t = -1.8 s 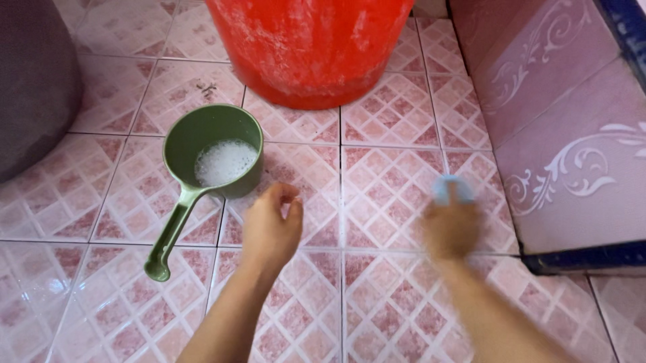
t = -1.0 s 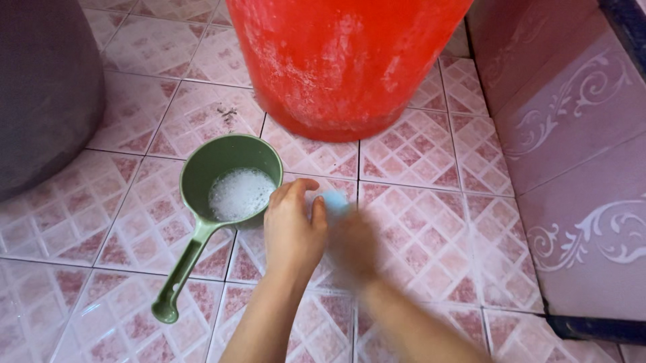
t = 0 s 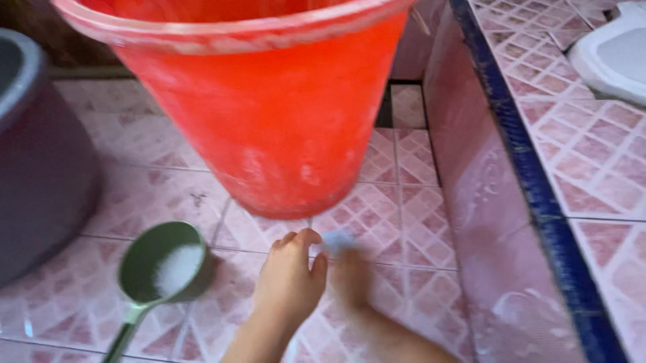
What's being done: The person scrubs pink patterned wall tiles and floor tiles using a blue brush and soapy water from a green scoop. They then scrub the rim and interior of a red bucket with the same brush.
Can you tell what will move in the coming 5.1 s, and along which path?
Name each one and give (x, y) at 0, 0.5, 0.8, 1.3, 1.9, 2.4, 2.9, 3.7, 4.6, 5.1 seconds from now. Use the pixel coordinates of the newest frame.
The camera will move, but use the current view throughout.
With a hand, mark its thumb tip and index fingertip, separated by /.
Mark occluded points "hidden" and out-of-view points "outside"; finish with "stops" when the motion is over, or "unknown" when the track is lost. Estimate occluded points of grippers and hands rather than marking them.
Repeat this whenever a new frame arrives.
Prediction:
blue scrub brush: (340, 245) (357, 220) (349, 238) (415, 264) (546, 315) (624, 253) outside (321, 301) (248, 295) (264, 291)
green plastic scoop: (166, 265) (166, 265) (166, 265) (166, 265) (166, 265) (166, 265) (166, 265) (166, 265) (239, 292) (275, 287)
left hand: (322, 258)/(315, 244) (318, 237)/(312, 226) (321, 263)/(317, 251) (365, 274)/(362, 260) (529, 305)/(531, 290) (575, 331)/(571, 310) (578, 329)/(571, 306) (212, 264)/(210, 259) (190, 298)/(199, 272) (214, 286)/(222, 267)
right hand: (348, 239)/(350, 225) (311, 265)/(309, 267) (352, 264)/(352, 255) (340, 283)/(336, 271) (569, 254)/(569, 239) (625, 325)/(635, 310) outside (320, 296)/(316, 282) (244, 314)/(253, 281) (257, 321)/(273, 293)

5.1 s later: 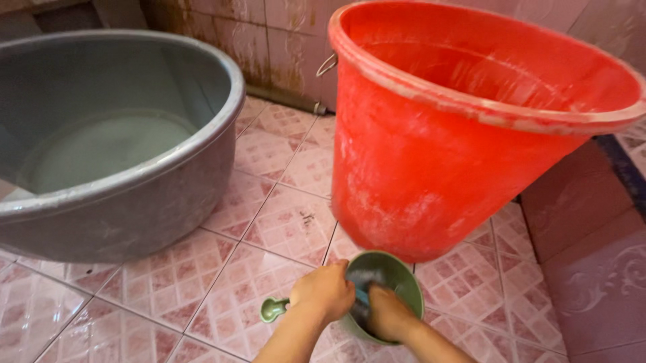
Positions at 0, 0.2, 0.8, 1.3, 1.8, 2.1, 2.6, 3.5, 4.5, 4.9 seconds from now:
blue scrub brush: (361, 295) (371, 297) (542, 194) outside outside outside outside outside (549, 101) (583, 109)
green plastic scoop: (382, 292) (392, 291) (421, 311) stops
red plastic bucket: (454, 131) (454, 131) (454, 131) (442, 141) (457, 136) (455, 136) (444, 127) (444, 127) (455, 143) (452, 145)
left hand: (348, 284)/(342, 269) (357, 277)/(352, 270) (465, 197)/(452, 160) (591, 145)/(565, 116) (615, 140)/(587, 119) (612, 141)/(597, 119) outside outside (511, 129)/(513, 95) (469, 129)/(464, 98)
right hand: (359, 322)/(366, 299) (370, 318)/(373, 289) (548, 216)/(560, 178) outside outside outside outside outside (542, 124)/(544, 77) (552, 127)/(561, 80)

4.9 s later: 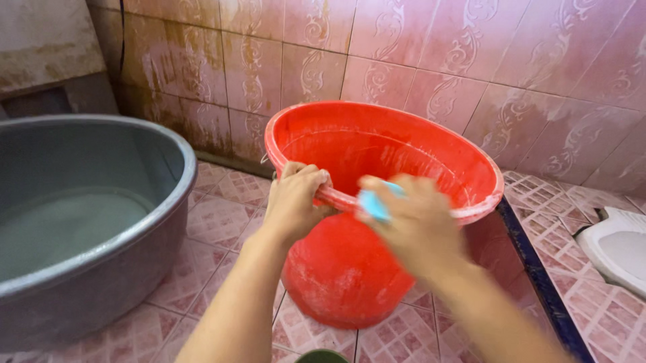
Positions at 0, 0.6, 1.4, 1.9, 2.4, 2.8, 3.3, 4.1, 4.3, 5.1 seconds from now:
blue scrub brush: (378, 203) (368, 203) (334, 195) (423, 195) (492, 173) (487, 157) (397, 195) (470, 192) (458, 211) (411, 221)
red plastic bucket: (371, 207) (352, 201) (358, 212) (377, 197) (363, 193) (359, 191) (365, 197) (372, 195) (381, 198) (380, 200)
left hand: (332, 210)/(325, 189) (325, 204)/(318, 190) (326, 206)/(329, 192) (397, 220)/(392, 199) (442, 210)/(425, 201) (469, 204)/(444, 196) (386, 217)/(345, 203) (396, 201)/(389, 205) (394, 195)/(389, 205) (392, 151)/(401, 206)
right hand: (360, 214)/(365, 184) (351, 213)/(360, 181) (324, 210)/(329, 170) (415, 206)/(420, 167) (465, 178)/(480, 164) (464, 157)/(471, 151) (388, 197)/(403, 184) (451, 187)/(467, 188) (453, 197)/(469, 192) (404, 210)/(427, 204)

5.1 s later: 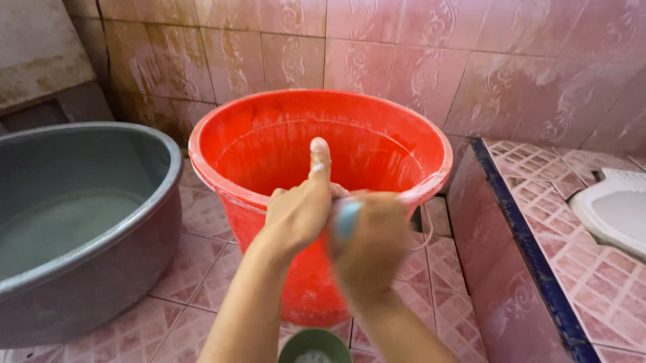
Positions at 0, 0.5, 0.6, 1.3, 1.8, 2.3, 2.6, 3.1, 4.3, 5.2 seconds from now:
blue scrub brush: (346, 220) (365, 211) (339, 221) (408, 198) (385, 192) (446, 193) (423, 178) (417, 190) (346, 207) (383, 188)
red plastic bucket: (318, 200) (314, 196) (310, 196) (302, 197) (296, 191) (303, 196) (301, 202) (311, 199) (266, 199) (296, 193)
left hand: (318, 150)/(347, 202) (321, 146)/(349, 200) (310, 141)/(343, 196) (313, 144)/(343, 200) (303, 141)/(336, 196) (293, 216)/(270, 193) (312, 223)/(272, 204) (293, 210)/(281, 192) (225, 209)/(216, 185) (370, 214)/(354, 197)
right hand: (339, 209)/(363, 201) (351, 204)/(368, 197) (315, 214)/(333, 203) (383, 184)/(399, 182) (371, 183)/(383, 181) (459, 162)/(445, 167) (419, 146)/(438, 133) (382, 195)/(400, 164) (320, 208)/(323, 172) (380, 185)/(400, 172)

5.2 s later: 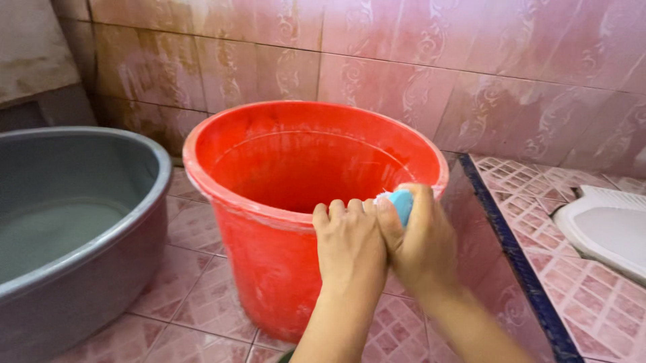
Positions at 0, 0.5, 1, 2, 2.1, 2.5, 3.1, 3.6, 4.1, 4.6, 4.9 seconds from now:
blue scrub brush: (398, 206) (447, 163) (426, 175) (357, 185) (331, 200) (335, 204) (413, 189) (396, 191) (363, 200) (344, 178) (314, 208)
red plastic bucket: (308, 212) (301, 213) (280, 220) (273, 209) (275, 207) (280, 209) (299, 209) (324, 211) (306, 194) (270, 187) (270, 207)
left hand: (385, 232)/(368, 215) (421, 214)/(400, 212) (325, 238)/(278, 226) (321, 244)/(297, 226) (326, 244)/(303, 227) (329, 238)/(308, 225) (326, 243)/(307, 224) (345, 250)/(331, 228) (369, 224)/(345, 221) (270, 204)/(256, 206) (229, 198)/(217, 196)
right hand: (396, 203)/(413, 190) (430, 156)/(435, 164) (395, 176)/(405, 172) (342, 196)/(354, 165) (329, 204)/(337, 170) (332, 203)/(343, 172) (389, 174)/(401, 171) (378, 188)/(393, 179) (359, 193)/(366, 176) (337, 186)/(346, 178) (309, 210)/(323, 199)

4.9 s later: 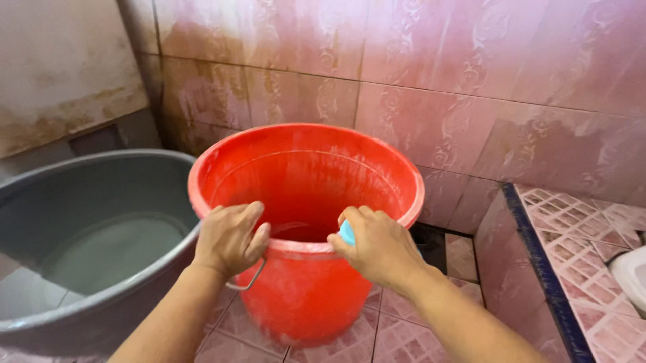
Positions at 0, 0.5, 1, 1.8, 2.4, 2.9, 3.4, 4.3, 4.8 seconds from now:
blue scrub brush: (347, 233) (360, 183) (365, 182) (364, 235) (411, 238) (402, 228) (302, 231) (367, 342) hidden
red plastic bucket: (306, 232) (270, 204) (266, 207) (323, 230) (312, 232) (316, 230) (311, 206) (306, 221) (306, 221)
left hand: (268, 225)/(257, 223) (343, 233)/(325, 227) (319, 232)/(307, 232) (334, 272)/(318, 251) (302, 265)/(295, 246) (313, 262)/(291, 234) (298, 237)/(269, 204) (312, 327)/(286, 297) outside
right hand: (342, 236)/(356, 222) (347, 192)/(369, 176) (340, 183)/(358, 183) (351, 248)/(353, 225) (371, 233)/(384, 229) (373, 221)/(391, 216) (281, 224)/(303, 215) (341, 339)/(342, 331) outside

